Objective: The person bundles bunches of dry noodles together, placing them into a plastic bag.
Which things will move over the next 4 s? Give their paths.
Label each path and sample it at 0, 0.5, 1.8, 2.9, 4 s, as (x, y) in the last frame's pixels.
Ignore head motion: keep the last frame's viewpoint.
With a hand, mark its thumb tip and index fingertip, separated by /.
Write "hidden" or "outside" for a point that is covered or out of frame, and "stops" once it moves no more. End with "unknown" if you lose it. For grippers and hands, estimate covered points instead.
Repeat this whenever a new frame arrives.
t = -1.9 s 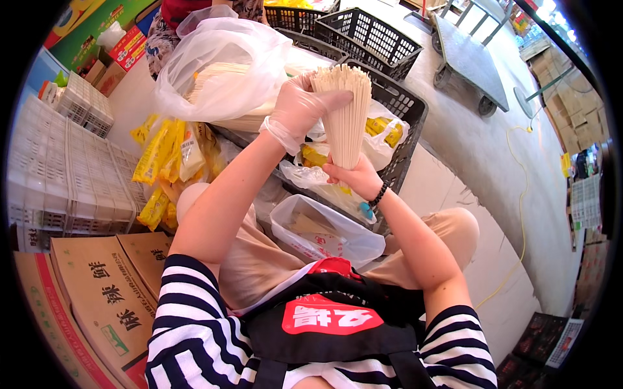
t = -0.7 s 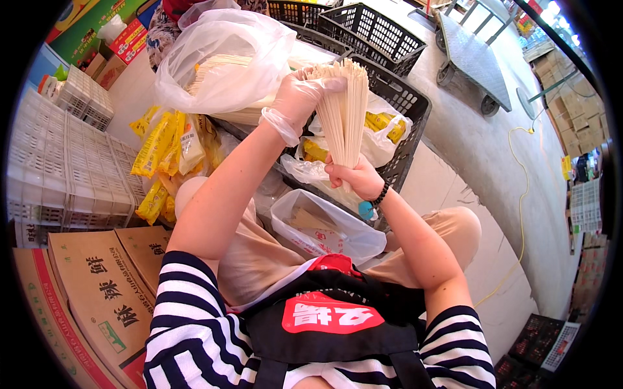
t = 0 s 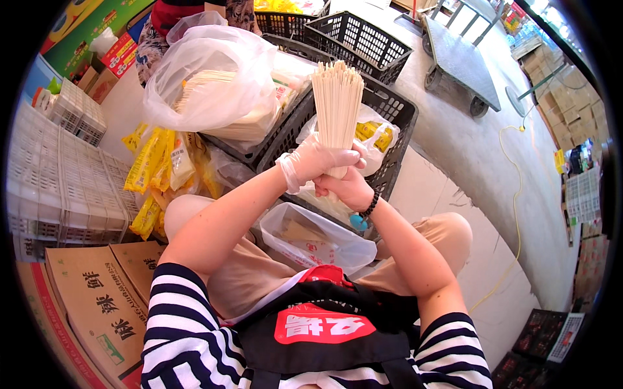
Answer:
bundle of dry noodles: (337, 121) (320, 124) (304, 162) (301, 163) (288, 157)
left hand: (355, 156)/(359, 157) (326, 153)/(330, 150) (296, 195)/(298, 193) (293, 192)/(295, 188) (284, 189)/(289, 183)
right hand: (315, 180)/(313, 180) (380, 122)/(378, 121) (369, 142)/(365, 137) (353, 134)/(360, 142) (350, 139)/(351, 147)

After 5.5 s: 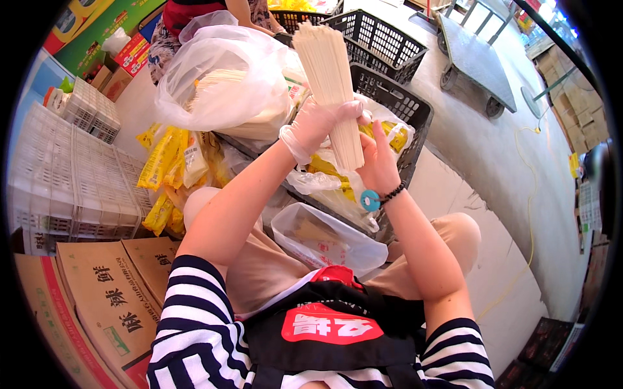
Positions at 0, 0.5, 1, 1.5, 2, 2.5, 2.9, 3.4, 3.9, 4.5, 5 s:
bundle of dry noodles: (334, 95) (357, 113) (351, 124) (349, 124) (348, 134) (346, 155) (348, 145) (347, 154) (363, 160) stops
left hand: (359, 106)/(360, 106) (366, 119)/(378, 101) (359, 114)/(359, 100) (341, 87)/(344, 81) (336, 102)/(337, 89) (329, 113)/(336, 115) (285, 122)/(330, 129) (289, 134)/(328, 131) (351, 135)/(356, 130) (354, 140)/(354, 133) (354, 137)/(353, 128)
right hand: (368, 125)/(342, 128) (341, 166)/(340, 155) (341, 172)/(328, 162) (336, 176)/(332, 167) (339, 180)/(326, 171) (340, 185)/(333, 182) (360, 178)/(364, 164) (359, 185)/(365, 174) (356, 198)/(349, 188) (358, 204)/(342, 193) (353, 200)/(338, 189)

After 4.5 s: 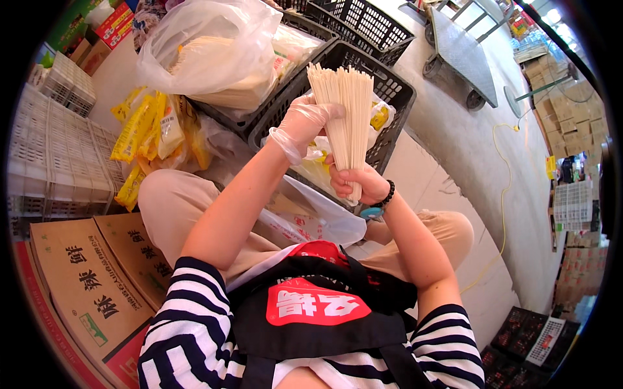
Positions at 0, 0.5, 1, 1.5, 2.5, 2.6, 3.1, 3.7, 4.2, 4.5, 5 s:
bundle of dry noodles: (349, 134) (346, 131) (346, 132) (345, 131) (341, 134) (341, 133) (339, 133) (337, 137) (335, 138) (333, 141) (327, 147)
left hand: (341, 109)/(341, 104) (342, 106)/(340, 98) (340, 104)/(335, 96) (338, 101)/(333, 94) (335, 103)/(331, 93) (336, 103)/(332, 92) (331, 103)/(329, 91) (331, 95)/(331, 90) (328, 96)/(326, 95) (325, 98)/(327, 97) (311, 99)/(315, 100)
right hand: (342, 174)/(325, 162) (336, 170)/(321, 158) (335, 168)/(319, 155) (336, 168)/(319, 154) (335, 171)/(316, 159) (335, 171)/(315, 159) (334, 171)/(313, 160) (332, 174)/(312, 162) (330, 175)/(312, 164) (328, 176)/(312, 165) (320, 177)/(306, 168)

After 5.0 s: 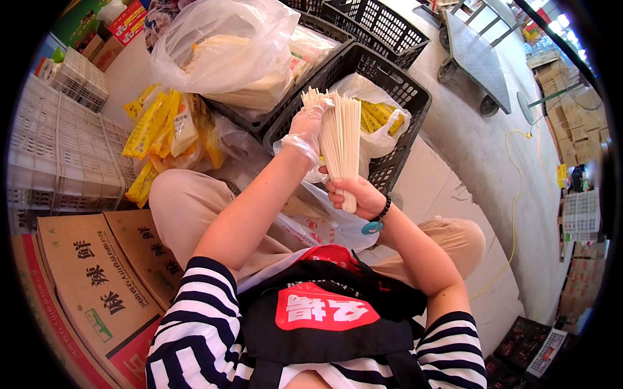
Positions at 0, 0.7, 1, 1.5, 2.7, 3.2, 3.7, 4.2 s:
bundle of dry noodles: (343, 151) (343, 145) (335, 136) (335, 149) (344, 162) (345, 162) (344, 162) (350, 171)
left hand: (328, 101)/(332, 103) (291, 86)/(314, 94) (286, 96)/(335, 99) (280, 99)/(319, 109) (347, 143)/(341, 128) (343, 140)/(340, 127) (342, 140)/(343, 128) (293, 181)/(294, 176)
right hand: (336, 181)/(321, 171) (338, 177)/(327, 167) (336, 174)/(338, 160) (334, 190)/(333, 183) (341, 187)/(324, 181) (343, 185)/(324, 180) (337, 195)/(323, 181) (365, 215)/(361, 203)

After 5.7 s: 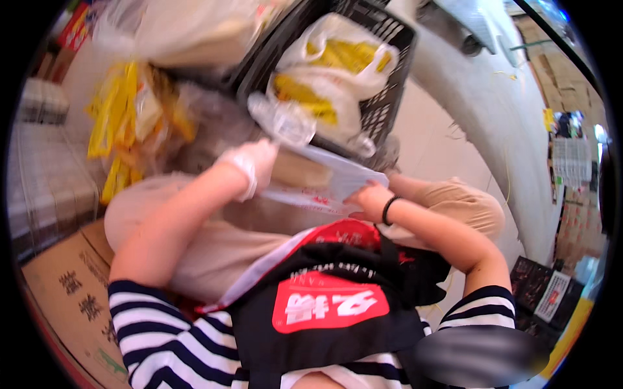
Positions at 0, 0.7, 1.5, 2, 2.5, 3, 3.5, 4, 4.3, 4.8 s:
bundle of dry noodles: (300, 171) (300, 171) (300, 171) (300, 171) (300, 171) (300, 171) (300, 171) (316, 169) (324, 174) hidden
translucent plastic bag with red print: (319, 183) (332, 183) (332, 183) (332, 183) (332, 183) (332, 183) (320, 183) (336, 169) (339, 181) (336, 162)
single dry noodle strand: hidden hidden hidden hidden (413, 77) (341, 182) hidden hidden hidden hidden
left hand: (257, 172)/(268, 150) (289, 152)/(292, 133) (312, 78)/(305, 75) (297, 69)/(291, 57) (307, 68)/(306, 53) (322, 125)/(314, 110) (251, 188)/(264, 179) (253, 162)/(264, 153) (289, 187)/(281, 176) (333, 72)/(332, 68)
right hand: (354, 214)/(348, 204) (390, 140)/(385, 136) (353, 107)/(353, 108) (320, 56)/(318, 64) (413, 79)/(407, 92) (372, 194)/(376, 198) (339, 203)/(348, 177) (385, 208)/(387, 205) (383, 196)/(379, 188) (374, 58)/(369, 57)

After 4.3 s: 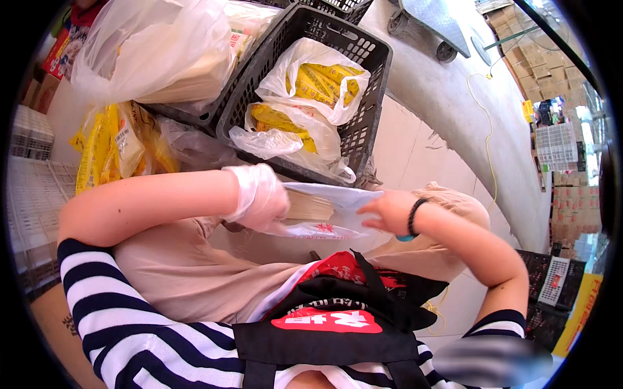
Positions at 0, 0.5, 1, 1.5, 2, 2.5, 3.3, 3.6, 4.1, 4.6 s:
white plastic bag of yellow packets: (316, 81) (318, 73) (316, 71) (314, 71) (317, 71) (322, 71) (322, 71) (322, 70) (320, 64) (319, 63)
few loose dry noodle strands: hidden hidden (313, 77) (313, 77) (313, 77) (312, 90) (310, 92) (308, 89) (319, 58) (346, 23)
left hand: (274, 223)/(265, 212) (309, 101)/(307, 96) (284, 54)/(288, 42) (287, 43)/(295, 28) (295, 39)/(300, 26) (295, 40)/(302, 27) (293, 48)/(295, 37) (292, 48)/(294, 37) (291, 40)/(295, 26) (305, 19)/(307, 18)
right hand: (368, 221)/(363, 212) (349, 80)/(343, 80) (345, 77)/(348, 71) (337, 74)/(342, 73) (342, 67)/(344, 69) (335, 102)/(332, 100) (322, 113)/(326, 110) (318, 107)/(323, 107) (339, 78)/(341, 86) (369, 54)/(368, 64)

